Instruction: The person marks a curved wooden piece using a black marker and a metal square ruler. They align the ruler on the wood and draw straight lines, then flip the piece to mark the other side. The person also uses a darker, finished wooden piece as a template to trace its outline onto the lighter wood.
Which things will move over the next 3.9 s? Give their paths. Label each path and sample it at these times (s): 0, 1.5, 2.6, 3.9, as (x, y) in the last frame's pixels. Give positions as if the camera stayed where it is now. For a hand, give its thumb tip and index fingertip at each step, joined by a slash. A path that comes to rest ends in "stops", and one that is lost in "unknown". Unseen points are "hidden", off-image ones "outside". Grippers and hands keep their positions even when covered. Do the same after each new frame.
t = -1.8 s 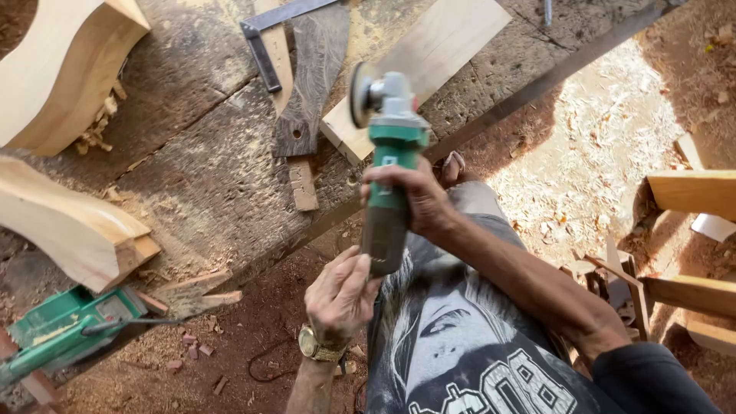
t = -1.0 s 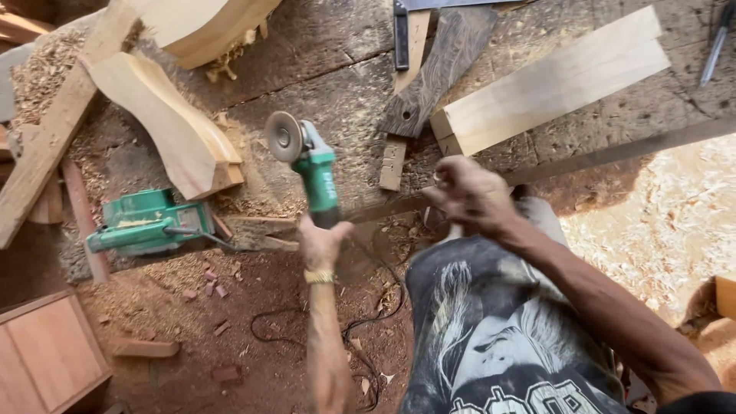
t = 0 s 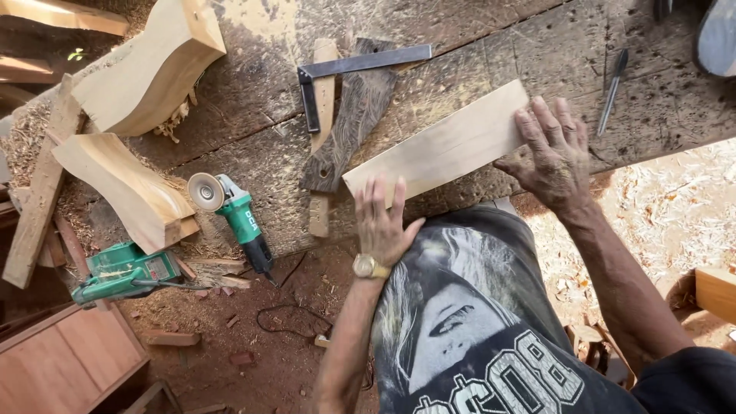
light curved wooden piece: (443, 144) (457, 134) (443, 157) (443, 157)
dark wooden template: (354, 115) (354, 115) (404, 150) (415, 143)
left hand: (426, 220)/(397, 179) (365, 131)/(320, 105) (353, 203)/(335, 151) (352, 167)/(343, 173)
right hand: (494, 167)/(519, 114) (529, 126)/(564, 109) (438, 179)/(401, 128) (439, 128)/(437, 120)

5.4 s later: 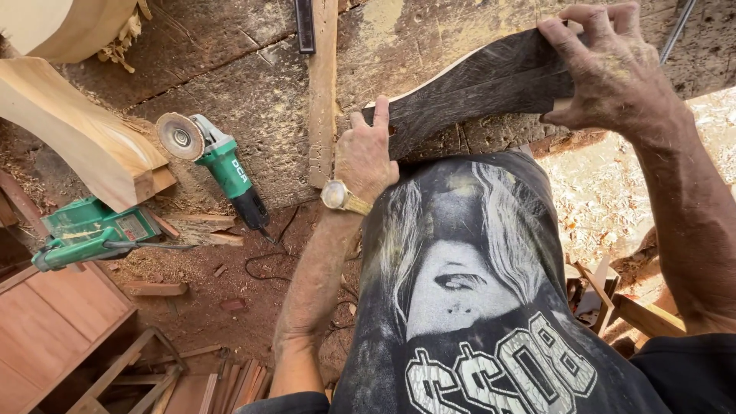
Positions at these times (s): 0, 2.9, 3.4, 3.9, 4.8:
light curved wooden piece: (466, 63) (483, 65) hidden hidden (476, 76)
dark wooden template: (477, 87) (495, 90) (503, 82) (500, 78) (514, 82)
left hand: (389, 164)/(374, 94) (404, 166)/(397, 150) (390, 155)/(389, 139) (401, 156)/(388, 139) (409, 156)/(396, 145)
right hand: (548, 117)/(543, 29) (598, 117)/(589, 22) unknown

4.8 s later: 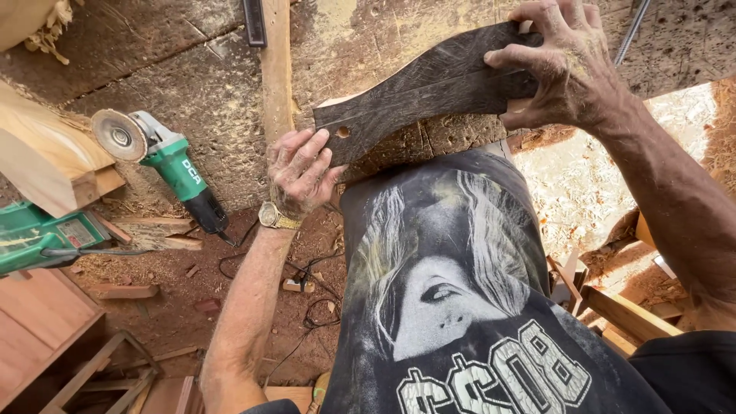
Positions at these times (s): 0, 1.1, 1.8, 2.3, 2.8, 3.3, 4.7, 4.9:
light curved wooden piece: (397, 83) (446, 16) stops
dark wooden template: (435, 87) (444, 84) (456, 67) (448, 61) (436, 67) (436, 69) (438, 84) (438, 84)
black-capped marker pen: (634, 28) (634, 28) outside (614, 15) (570, 36) (569, 34) (548, 131) (546, 128)
left hand: (343, 164)/(329, 154) (497, 77)/(462, 18) (506, 61)/(481, 3) (499, 57)/(473, 6) (491, 63)/(468, 9) (493, 61)/(468, 12) (496, 74)/(469, 22) (495, 74)/(470, 22)
right hand: (507, 121)/(493, 63) (509, 115)/(502, 62) (620, 15)/(630, 33) (563, 10)/(563, 13) (533, 29)/(538, 29) (528, 29)/(536, 30) (521, 111)/(530, 111) (516, 110)/(526, 106)

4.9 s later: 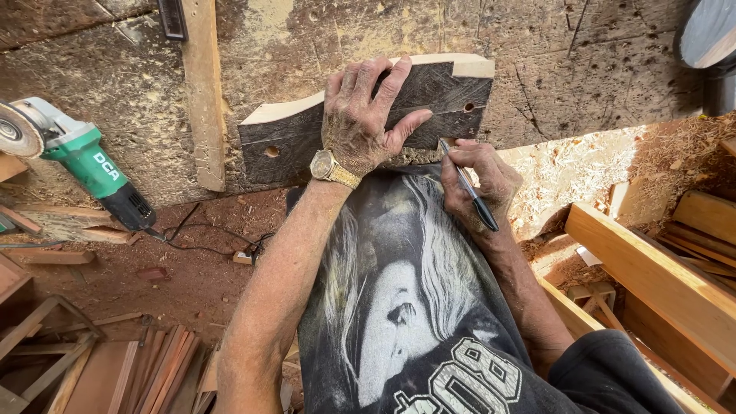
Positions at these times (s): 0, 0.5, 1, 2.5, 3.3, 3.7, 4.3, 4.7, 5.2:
dark wooden template: (368, 118) (370, 117) (373, 116) (374, 117) (398, 129) (483, 167) (256, 113) (199, 103) (199, 103)
black-capped marker pen: (469, 186) (480, 195) (483, 184) (681, 115) (595, 213) (559, 228) (554, 237) (554, 250) (553, 260)
metal try square: (171, 18) (171, 18) (171, 18) (171, 18) (171, 18) (171, 18) (171, 18) outside (302, 48)
left hand: (430, 115)/(406, 56) (431, 115)/(407, 58) (433, 114)/(409, 57) (434, 116)/(412, 58) (369, 155)/(331, 65) (378, 165)/(371, 106) (207, 132)/(166, 75) outside (268, 58)/(223, 18)
right hand: (447, 155)/(456, 157) (454, 163)/(462, 162) (459, 156)/(470, 159) (619, 93)/(615, 102) (601, 204)/(566, 194) (550, 204)/(533, 201) (540, 211)/(544, 208) (537, 209)/(547, 207) (537, 222)/(519, 204)

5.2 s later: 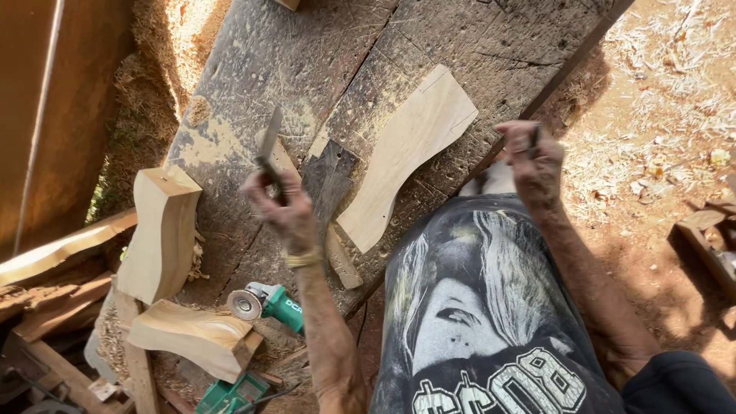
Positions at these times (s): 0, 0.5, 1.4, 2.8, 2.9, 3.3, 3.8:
black-capped marker pen: (534, 140) (465, 135) (432, 149) stops
metal try square: (269, 149) (404, 130) (398, 146) (406, 147) stops
left hand: (287, 171)/(270, 171) (432, 178)/(406, 155) (372, 98)/(370, 107) (386, 113)/(383, 114) (385, 118)/(381, 112) (387, 117)/(384, 111) (391, 114)/(386, 115)
right hand: (516, 132)/(503, 135) (437, 154)/(435, 157) (415, 163)/(417, 169) stops

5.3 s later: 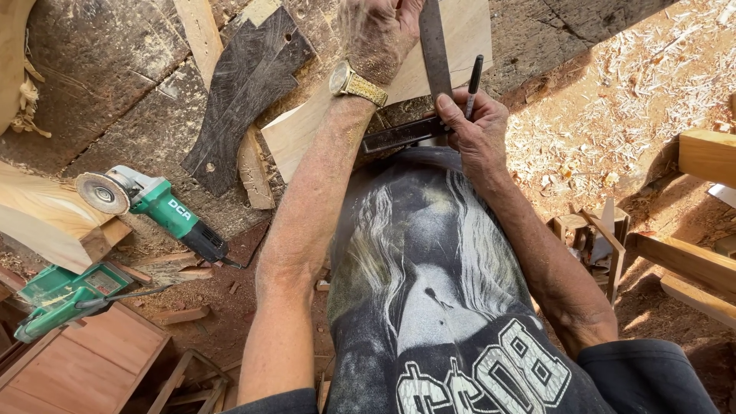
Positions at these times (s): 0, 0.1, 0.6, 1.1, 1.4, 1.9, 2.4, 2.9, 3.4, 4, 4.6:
black-capped marker pen: (473, 86) (474, 84) (471, 87) (469, 49) (456, 48) (474, 58) (548, 113) (394, 176) (574, 112) (527, 74) (526, 77)
metal try square: (437, 68) (438, 66) (436, 73) (426, 74) (425, 74) (423, 76) (424, 72) (283, 45) (371, 59) stops
left hand: outside/(405, 2) outside/(406, 4) (434, 61)/outside (427, 61)/outside (427, 61)/(392, 28) (427, 62)/(394, 17) (426, 56)/outside (338, 95)/(347, 74) (397, 62)/(377, 42) (403, 62)/(383, 38) (396, 59)/(386, 35)
right hand: (444, 99)/(441, 102) (444, 96)/(441, 100) (444, 101)/(442, 109) (461, 36)/(455, 23) (455, 35)/(443, 19) (467, 37)/(450, 38) (533, 85)/(509, 99) (381, 185)/(395, 177) (632, 118)/(573, 86) (517, 52)/(519, 34) (514, 49)/(517, 45)

